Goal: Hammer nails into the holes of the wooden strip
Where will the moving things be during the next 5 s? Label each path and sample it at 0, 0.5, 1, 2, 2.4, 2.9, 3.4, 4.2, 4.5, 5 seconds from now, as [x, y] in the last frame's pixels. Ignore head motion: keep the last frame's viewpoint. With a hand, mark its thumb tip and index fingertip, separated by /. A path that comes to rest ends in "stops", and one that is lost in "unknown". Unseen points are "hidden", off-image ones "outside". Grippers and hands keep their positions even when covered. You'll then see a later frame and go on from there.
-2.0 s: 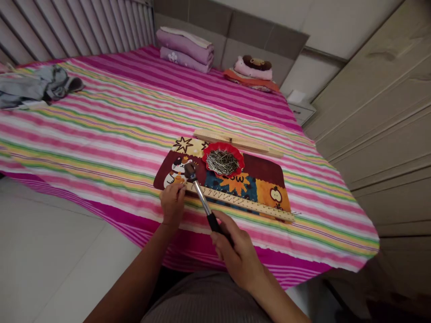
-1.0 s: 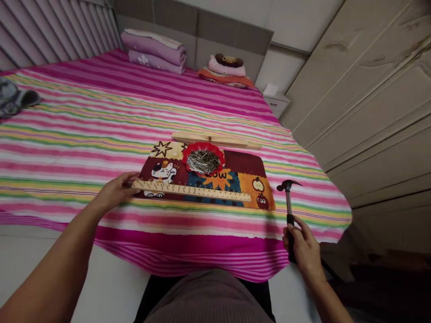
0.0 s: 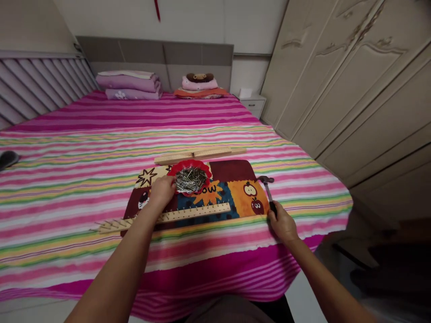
claw hammer with black grip: [271, 200] [271, 200] [271, 200] [272, 201] [272, 201] [240, 231] [196, 242] [202, 242] [218, 239] [232, 235]
metal nail: hidden [174, 179] [160, 202] [168, 216] [170, 217] [171, 216] [172, 216] [171, 216] hidden hidden
left hand: [174, 184]/[177, 181] [175, 181]/[178, 179] [161, 203]/[158, 202] [172, 218]/[171, 218] [172, 217]/[172, 218] [173, 219]/[175, 218] [174, 220]/[176, 220] [174, 220]/[176, 219] [167, 223]/[168, 221] [177, 185]/[180, 184]
right hand: [270, 209]/[271, 201] [270, 209]/[271, 201] [270, 209]/[271, 201] [271, 210]/[272, 202] [271, 210]/[272, 202] [246, 247]/[242, 228] [203, 258]/[197, 241] [209, 262]/[202, 241] [223, 257]/[218, 236] [238, 251]/[233, 233]

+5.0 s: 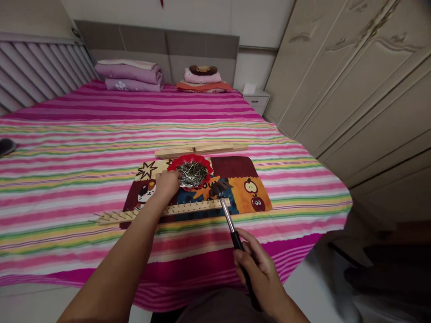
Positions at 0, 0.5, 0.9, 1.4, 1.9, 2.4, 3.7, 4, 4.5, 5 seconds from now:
claw hammer with black grip: [232, 231] [232, 229] [231, 228] [233, 229] [231, 233] [227, 234] [225, 236] stops
metal nail: hidden hidden hidden [178, 171] [165, 197] [170, 218] [176, 225] [171, 219] [172, 210] [173, 210]
left hand: [178, 179]/[180, 178] [179, 180]/[180, 182] [182, 179]/[181, 182] [179, 174]/[180, 173] [164, 202]/[163, 192] [171, 215]/[163, 215] [181, 227]/[175, 221] [175, 221]/[173, 220] [174, 212]/[173, 212] [175, 212]/[174, 212]
right hand: [238, 246]/[233, 229] [236, 245]/[231, 229] [236, 244]/[231, 228] [236, 245]/[232, 229] [234, 249]/[230, 231] [231, 252]/[227, 233] [228, 254]/[224, 235] stops

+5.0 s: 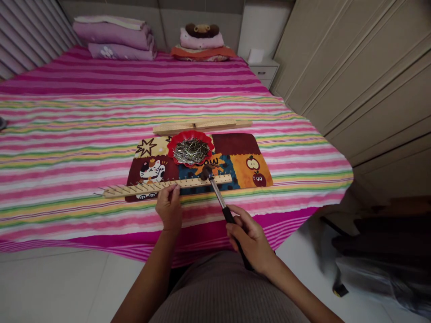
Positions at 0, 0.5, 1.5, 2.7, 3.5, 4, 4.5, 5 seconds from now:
claw hammer with black grip: [224, 207] [223, 207] [201, 206] [208, 204] [263, 180] [267, 175] [265, 177] [264, 179]
left hand: [177, 186]/[176, 187] [177, 185]/[178, 188] [179, 187]/[180, 188] [180, 187]/[183, 190] [182, 174]/[181, 172] [189, 153]/[185, 156] [188, 150]/[187, 151] [184, 150]/[181, 147]
right hand: [228, 223]/[223, 206] [227, 224]/[221, 206] [208, 223]/[201, 206] [213, 221]/[207, 203] [265, 186]/[261, 181] [268, 181]/[265, 178] [266, 184]/[263, 179] [264, 185]/[262, 180]

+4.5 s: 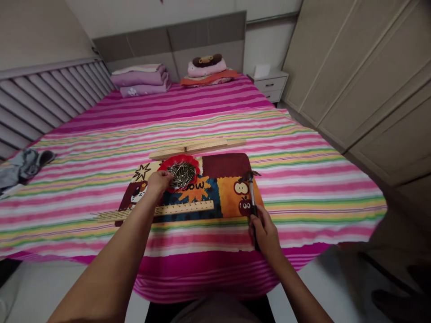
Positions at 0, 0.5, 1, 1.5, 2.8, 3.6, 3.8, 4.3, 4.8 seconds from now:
claw hammer with black grip: [253, 205] [253, 206] [253, 206] [254, 206] [254, 205] [254, 205] [252, 206] [187, 243] [179, 238]
metal nail: [171, 174] [167, 175] [169, 189] [160, 204] [163, 211] [164, 210] stops
left hand: [173, 175]/[173, 177] [168, 177]/[164, 174] [167, 192]/[168, 187] [156, 211]/[154, 204] [165, 212]/[165, 211] [165, 213]/[167, 210] [166, 212]/[169, 212] [166, 215]/[170, 215] [167, 216]/[171, 214]
right hand: [252, 213]/[252, 207] [250, 214]/[252, 207] [250, 214]/[252, 208] [253, 215]/[252, 208] [252, 215]/[253, 208] [252, 214]/[252, 208] [249, 217]/[251, 209] [193, 260]/[188, 241] [182, 255]/[178, 238]

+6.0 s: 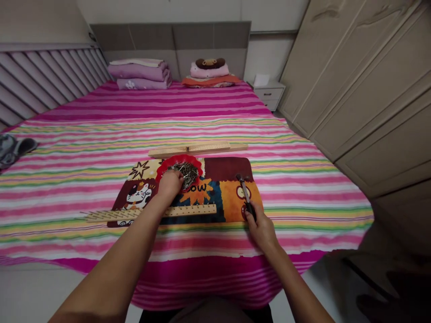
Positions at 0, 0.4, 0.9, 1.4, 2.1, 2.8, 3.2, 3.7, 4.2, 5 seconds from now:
claw hammer with black grip: [247, 201] [248, 201] [249, 202] [249, 201] [249, 202] [198, 243] [189, 242] [201, 232] [257, 196] [256, 197]
metal nail: hidden [174, 171] [164, 198] [161, 216] [167, 212] [169, 213] [170, 213] [169, 212] hidden hidden
left hand: [182, 178]/[183, 179] [176, 175]/[176, 171] [167, 200]/[162, 196] [166, 215]/[160, 217] [169, 212]/[167, 216] [171, 214]/[172, 216] [172, 215]/[174, 218] [172, 215]/[173, 216] [158, 209]/[159, 207] [171, 187]/[170, 188]
right hand: [248, 211]/[248, 201] [248, 211]/[247, 201] [247, 211]/[247, 201] [248, 211]/[248, 201] [248, 212]/[248, 201] [206, 262]/[198, 241] [195, 259]/[188, 242] [208, 251]/[202, 229] [256, 204]/[256, 195] [256, 206]/[257, 196]

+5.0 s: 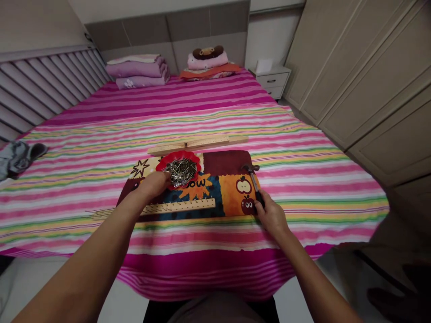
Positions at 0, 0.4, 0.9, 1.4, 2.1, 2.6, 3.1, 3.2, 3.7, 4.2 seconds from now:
claw hammer with black grip: [257, 191] [257, 190] [258, 191] [257, 190] [257, 191] [257, 190] [254, 202] [235, 222] [192, 236] [201, 228]
metal nail: hidden [166, 189] [156, 208] [158, 216] [167, 210] [171, 209] stops
left hand: [170, 184]/[169, 185] [171, 192]/[165, 190] [156, 209]/[151, 200] [158, 218]/[154, 213] [171, 209]/[167, 211] [174, 208]/[172, 211] [175, 209]/[175, 211] stops
right hand: [256, 200]/[258, 189] [256, 200]/[258, 190] [257, 200]/[259, 190] [257, 200]/[259, 190] [256, 201]/[258, 190] [257, 201]/[259, 190] [257, 216]/[253, 202] [242, 238]/[234, 219] [198, 252]/[191, 236] [208, 247]/[201, 226]

